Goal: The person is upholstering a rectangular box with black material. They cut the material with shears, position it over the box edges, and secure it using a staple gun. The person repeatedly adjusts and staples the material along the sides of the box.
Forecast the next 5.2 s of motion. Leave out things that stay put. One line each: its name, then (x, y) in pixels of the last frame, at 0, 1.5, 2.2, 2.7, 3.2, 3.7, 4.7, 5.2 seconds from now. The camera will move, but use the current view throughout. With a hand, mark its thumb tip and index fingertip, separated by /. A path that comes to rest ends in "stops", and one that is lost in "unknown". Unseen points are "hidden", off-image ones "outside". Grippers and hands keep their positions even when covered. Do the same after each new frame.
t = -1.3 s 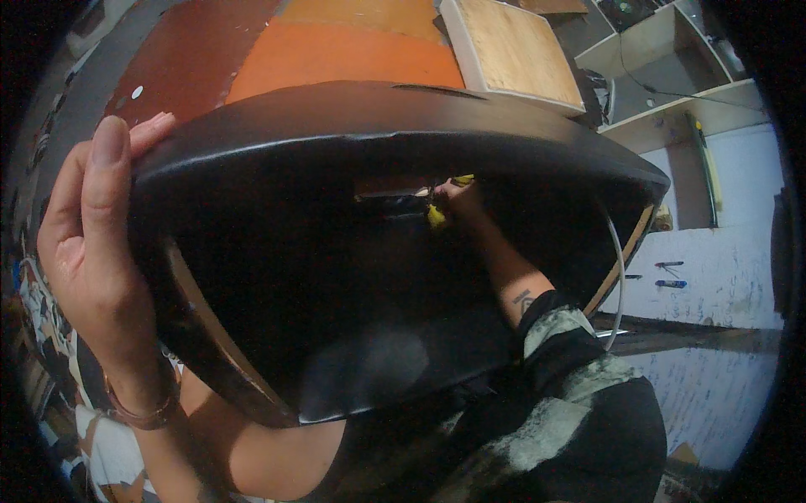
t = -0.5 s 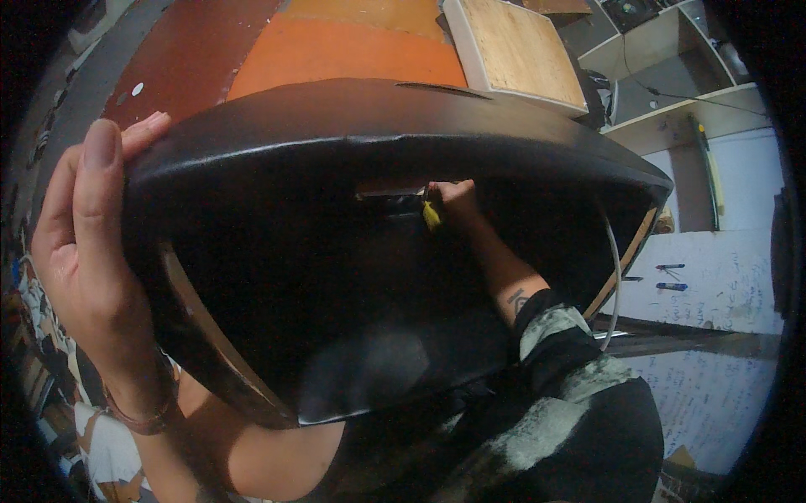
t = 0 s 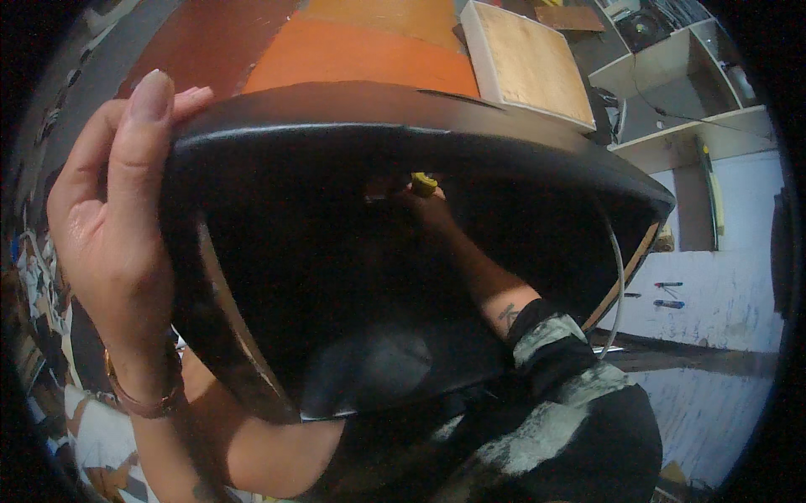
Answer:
black upholstered wooden box: (403, 251) (353, 283) outside (436, 219) (446, 182) (484, 212) (418, 155) (411, 160)
yellow and black pneumatic staple gun: (423, 186) (428, 172) (486, 318) (505, 379) hidden hidden (512, 392) (512, 392)
left hand: (146, 100)/(183, 98) (202, 85)/(219, 104) unknown
right hand: (397, 197)/(401, 190) (406, 189)/(414, 183) (617, 364)/(612, 339) (488, 379)/(497, 369) (653, 304)/(656, 282) (625, 170)/(631, 163) (466, 370)/(470, 371) (576, 304)/(577, 301)

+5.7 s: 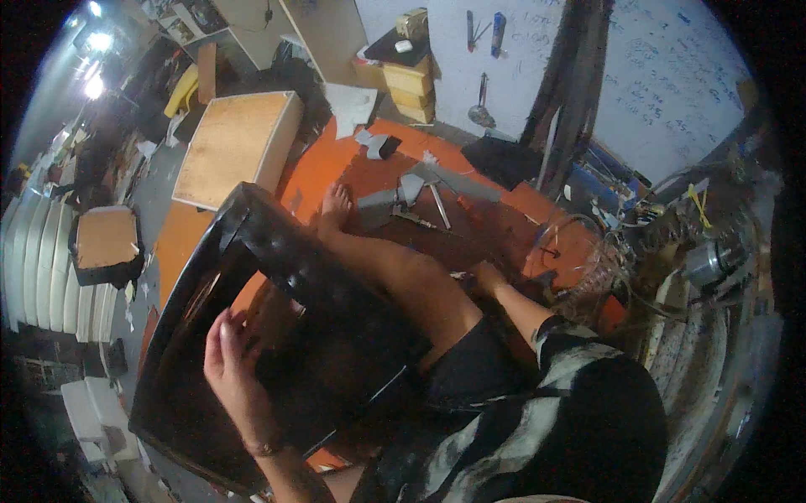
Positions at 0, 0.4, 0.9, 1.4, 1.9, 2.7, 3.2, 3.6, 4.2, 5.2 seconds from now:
large metal shears: hidden hidden hidden (422, 219) (333, 238) hidden hidden hidden (528, 240) (429, 380)
left hand: (223, 327)/(228, 310) (254, 275)/(250, 264) (266, 270)/(267, 274) (274, 277)/(278, 282) (287, 281)/(290, 282) (286, 435)/(273, 429) (297, 430)/(287, 425) (376, 387)/(372, 372) (401, 365)/(395, 363) (375, 342)/(380, 349)
right hand: (473, 282)/(467, 271) (472, 291)/(460, 274) (475, 280)/(467, 266) (429, 251)/(408, 231) (344, 256)/(357, 255) (541, 316)/(526, 299) (537, 295)/(530, 279) (515, 290)/(512, 278) (509, 260)/(519, 252) (442, 409)/(444, 408)

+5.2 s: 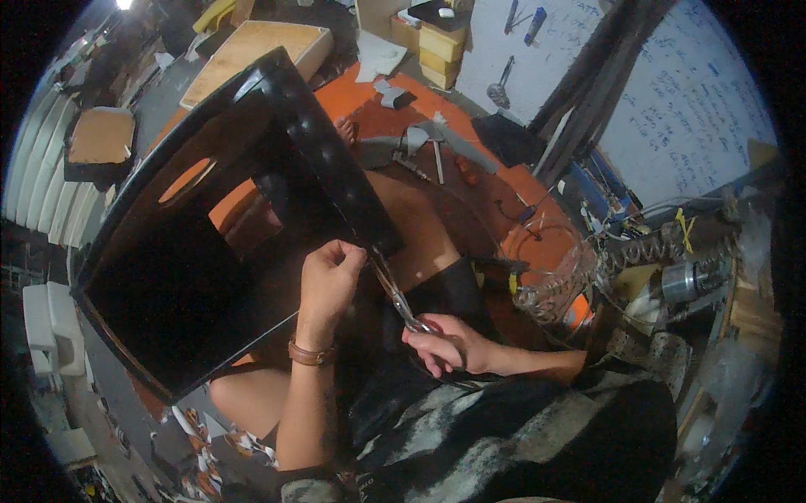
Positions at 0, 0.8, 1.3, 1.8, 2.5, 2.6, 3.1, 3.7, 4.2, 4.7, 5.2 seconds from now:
black upholstered wooden box: (239, 226) (239, 226) (239, 226) (239, 226) (239, 226) (239, 226) (253, 233) (192, 229) (180, 214) (138, 236) (138, 236)
large metal shears: (402, 306) (405, 292) (395, 272) (389, 259) (419, 227) (456, 193) (480, 179) hidden hidden hidden hidden
left hand: (359, 250)/(361, 260) (320, 233)/(334, 239) (330, 236)/(344, 241) (345, 240)/(350, 244) (339, 241)/(347, 240) (293, 258)/(301, 253) (143, 359)/(144, 363) (174, 373)/(159, 372) (270, 470)/(262, 470) (278, 450)/(274, 458) (277, 435)/(270, 445)
right hand: (409, 338)/(409, 342) (399, 319)/(405, 308) (397, 307)/(406, 303) (393, 293)/(400, 293) (416, 246)/(415, 243) (448, 222)/(445, 213) (483, 203)/(494, 188) (233, 169)/(238, 142) (182, 212)/(202, 193) (133, 256)/(131, 247) (58, 368)/(52, 354)

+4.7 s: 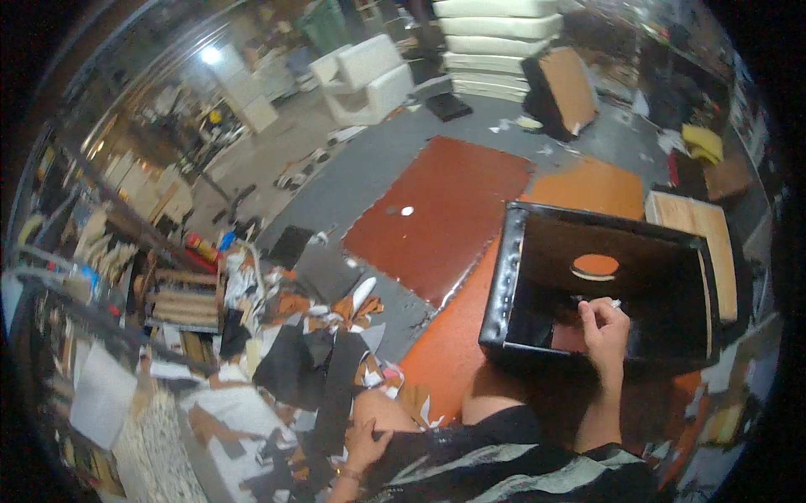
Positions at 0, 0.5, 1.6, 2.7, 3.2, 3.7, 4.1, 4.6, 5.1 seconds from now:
black upholstered wooden box: (602, 289) (602, 289) (602, 289) (602, 289) (602, 289) (576, 319) (588, 303) (597, 302) (646, 370)
square black sheet with grey backing: (290, 245) (290, 245) (290, 245) (369, 391) (433, 396) (434, 395) (445, 428) (458, 437) (519, 425)
left hand: (391, 432)/(374, 419) (397, 415)/(376, 399) (297, 283)/(294, 285) (373, 393)/(372, 392) (399, 420)/(398, 415) (425, 421)/(426, 407) (449, 432)/(452, 425) (466, 413)/(466, 413) (519, 424)/(528, 412)
right hand: (588, 305)/(592, 295) (424, 203)/(432, 181) (379, 317)/(419, 287) (399, 284)/(418, 279) (520, 279)/(523, 257) (552, 343)/(567, 326) (524, 349)/(542, 336) (486, 351)/(502, 343) (514, 412)/(541, 377)

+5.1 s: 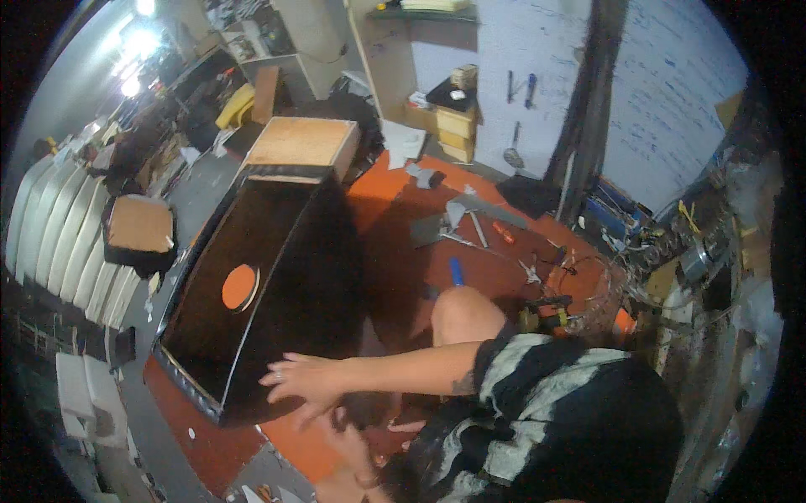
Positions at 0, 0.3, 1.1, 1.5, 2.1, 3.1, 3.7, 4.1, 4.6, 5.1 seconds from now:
black upholstered wooden box: (264, 296) (270, 299) (290, 242) (261, 295) (254, 311) (238, 349) (261, 344) (266, 335) (264, 336) (261, 345)
square black sheet with grey backing: (383, 390) (369, 357) (474, 185) stops
left hand: (342, 411)/(333, 400) (304, 377)/(292, 357) (266, 302)/(243, 313) (202, 305)/(185, 314) (219, 384)/(200, 386) (338, 406)/(314, 404) (417, 465)/(391, 472) unknown
right hand: (303, 426)/(273, 397) (414, 316)/(409, 308) (537, 366)/(500, 337) (516, 366)/(483, 341) (423, 363)/(409, 354) (278, 358)/(261, 351) (244, 326)/(260, 307) (251, 306)/(270, 292) (247, 314)/(263, 298) (246, 330)/(253, 305)

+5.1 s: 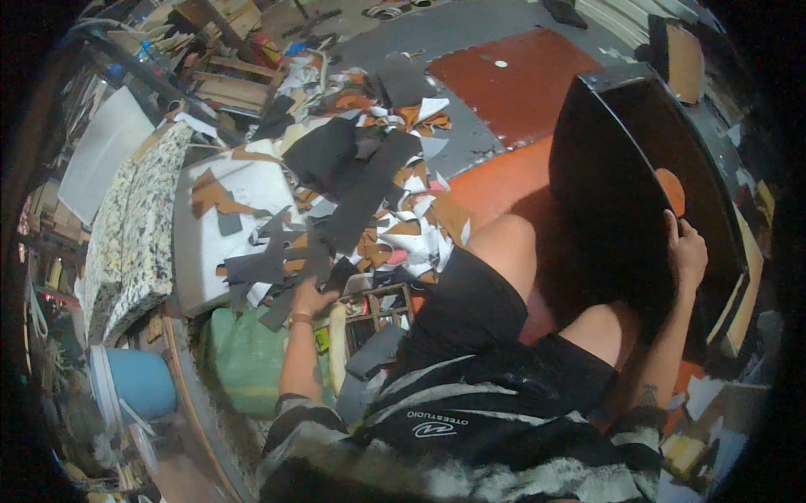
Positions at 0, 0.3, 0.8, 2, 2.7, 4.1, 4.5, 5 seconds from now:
black upholstered wooden box: (645, 214) (653, 220) (654, 216) (655, 213) (656, 210) (624, 217) (626, 212) (617, 210)
irregular black vinyl piece: (312, 264) (306, 239) (296, 174) (589, 166) (568, 219) (559, 296) (557, 292) (557, 271)
left hand: (326, 286)/(317, 282) (249, 226)/(250, 229) (167, 138)/(192, 124) (528, 70)/(509, 68) (537, 182)/(536, 174) (564, 483)/(599, 481) (552, 437)/(600, 456) (595, 333)/(607, 294)
right hand: (672, 213)/(680, 224) (670, 223)/(685, 235) (668, 282)/(689, 294) (619, 179)/(623, 183) (633, 225)/(632, 235) (637, 270)/(645, 263) (636, 265)/(644, 258) (643, 268)/(649, 259)

